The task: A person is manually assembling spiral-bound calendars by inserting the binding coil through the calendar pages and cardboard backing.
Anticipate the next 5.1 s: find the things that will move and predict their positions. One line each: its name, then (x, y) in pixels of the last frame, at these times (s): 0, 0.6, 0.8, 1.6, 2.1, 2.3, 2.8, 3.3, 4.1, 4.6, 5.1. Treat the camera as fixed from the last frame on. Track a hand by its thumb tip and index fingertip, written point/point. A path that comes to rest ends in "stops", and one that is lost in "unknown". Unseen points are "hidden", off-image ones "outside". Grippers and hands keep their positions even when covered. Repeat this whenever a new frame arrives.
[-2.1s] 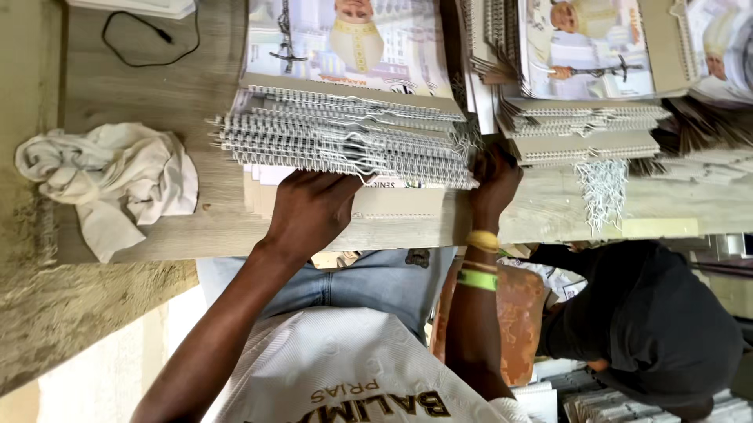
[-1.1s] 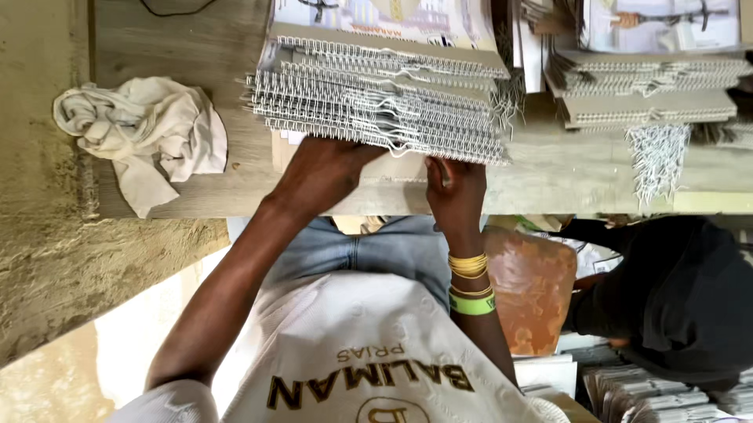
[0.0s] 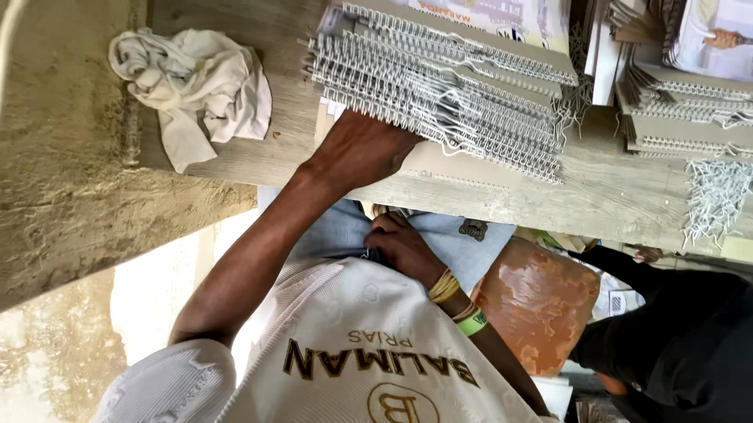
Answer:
stack of spiral-bound calendars: (449, 65) (440, 78) (439, 72) (441, 72) (439, 72) (439, 74) (442, 71) (450, 61) (449, 61) (450, 62) (449, 41)
white wire hanger hook: hidden hidden hidden (454, 171) (454, 174) (453, 176) (435, 169) (442, 166) (458, 167) (471, 169) hidden
left hand: (402, 134)/(414, 134) (396, 162)/(408, 160) (401, 173)/(410, 160) (415, 166)/(419, 165) (414, 161)/(422, 159) (414, 161)/(422, 162) (407, 156)/(413, 155) (451, 181)/(444, 174) (460, 157)/(454, 157) (476, 163)/(464, 170) (442, 137)/(462, 138)
right hand: (368, 243)/(366, 250) (472, 173)/(468, 174) (483, 168)/(478, 166) (479, 174)/(479, 171) (481, 186)/(476, 185) (477, 188)/(473, 187) (457, 177)/(452, 176) (464, 167)/(464, 162) (467, 164)/(470, 164) (470, 161)/(474, 164) (584, 161)/(590, 157)

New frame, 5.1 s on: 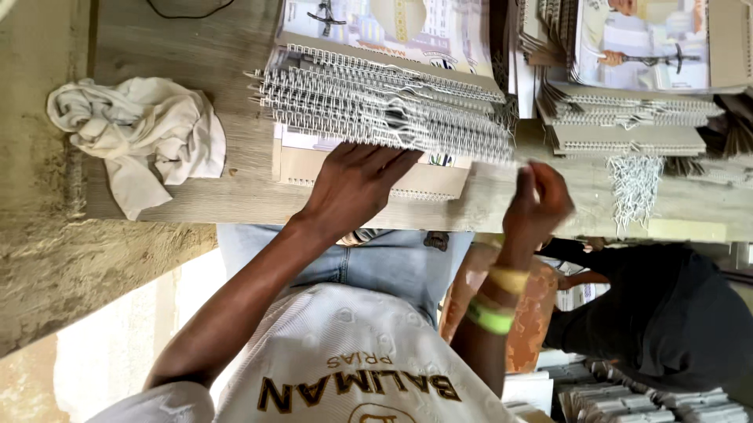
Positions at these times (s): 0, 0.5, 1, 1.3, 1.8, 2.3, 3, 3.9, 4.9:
stack of spiral-bound calendars: (388, 76) (391, 73) (392, 76) (391, 75) (392, 86) (391, 97) (391, 104) (391, 102) (388, 89)
white wire hanger hook: hidden hidden hidden (509, 202) (407, 175) (410, 181) (406, 190) (387, 187) (395, 179)
left hand: (394, 159)/(412, 158) (394, 170)/(414, 163) (398, 194)/(394, 181) (390, 181)/(399, 176) (347, 185)/(350, 179) (356, 185)/(353, 182) (367, 184)/(363, 179) (363, 178)/(363, 174) (389, 179)/(390, 186)
right hand: (521, 168)/(524, 165) (511, 165)/(512, 159) (517, 182)/(517, 178) (516, 205)/(511, 204) (430, 178)/(432, 180) (434, 181)/(432, 185) (431, 191)/(426, 194) (408, 191)/(406, 192) (408, 175)/(411, 180)

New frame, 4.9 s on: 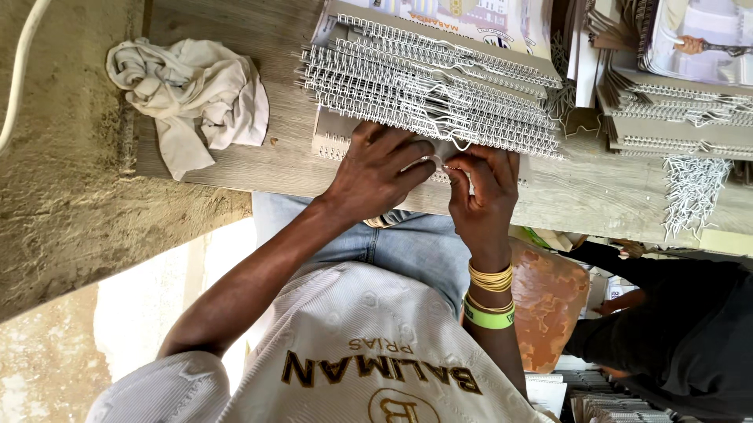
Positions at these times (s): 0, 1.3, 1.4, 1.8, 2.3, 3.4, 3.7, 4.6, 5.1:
stack of spiral-bound calendars: (438, 66) (438, 63) (439, 59) (437, 56) (441, 56) (473, 42) (459, 48) (441, 75) (447, 73)
white wire hanger hook: (435, 162) (449, 157) (449, 157) (449, 156) (462, 161) hidden hidden hidden hidden
white wire hanger hook: (581, 129) (581, 129) (581, 129) (581, 129) (581, 129) (578, 171) (578, 182) (444, 175) (441, 167)
left hand: (429, 162)/(429, 169) (444, 147)/(441, 151) (443, 147)/(440, 151) (443, 141)/(440, 150) (457, 149)/(455, 153) (432, 136)/(451, 138) (431, 134)/(452, 134) (391, 166)/(388, 169) (400, 158)/(404, 159)
right hand: (448, 159)/(451, 164) (454, 153)/(456, 154) (456, 149)/(457, 158) (455, 146)/(459, 158) (459, 154)/(468, 154) (587, 150)/(588, 156) (580, 183)/(573, 189) (466, 184)/(466, 178) (459, 177)/(458, 170)

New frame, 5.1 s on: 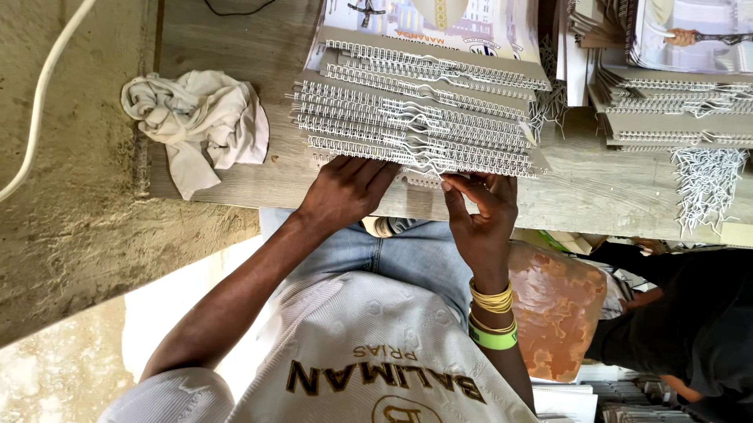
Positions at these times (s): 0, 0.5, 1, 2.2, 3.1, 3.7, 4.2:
stack of spiral-bound calendars: (426, 85) (426, 77) (425, 71) (415, 68) (422, 42) stops
white wire hanger hook: (426, 174) (410, 169) (408, 159) (386, 155) (426, 146) (438, 146) (439, 149)
left hand: (387, 168)/(393, 169) (378, 158)/(382, 161) (378, 151)/(386, 153) (353, 137)/(356, 143) (410, 139)/(418, 142) (427, 135)/(425, 138) (430, 134)/(423, 141)
right hand: (446, 183)/(444, 177) (427, 180)/(424, 175) (421, 168)/(421, 164) (405, 163)/(400, 163) (431, 144)/(434, 144) (434, 138)/(440, 138) (438, 138)/(444, 148)

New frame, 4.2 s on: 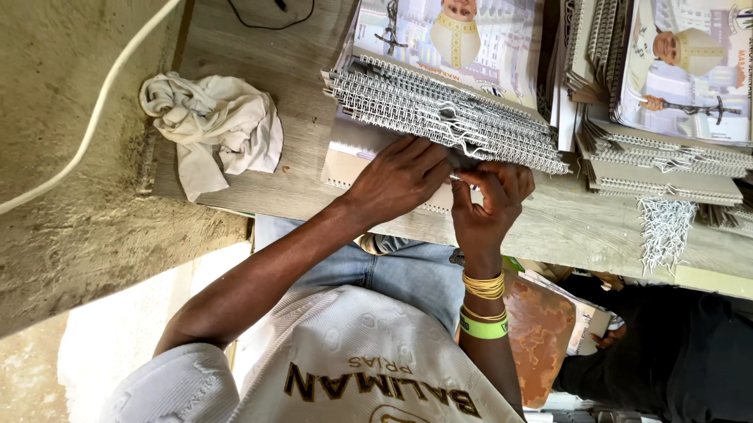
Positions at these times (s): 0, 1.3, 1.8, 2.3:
stack of spiral-bound calendars: (449, 82) (463, 86) (452, 78) (456, 61)
left hand: (450, 162)/(441, 168) (452, 159)/(451, 172) (427, 157)/(465, 155) (447, 140)/(470, 139)
right hand: (453, 166)/(459, 176) (544, 188)/(547, 189) (561, 179)/(558, 173) (508, 194)/(514, 192)

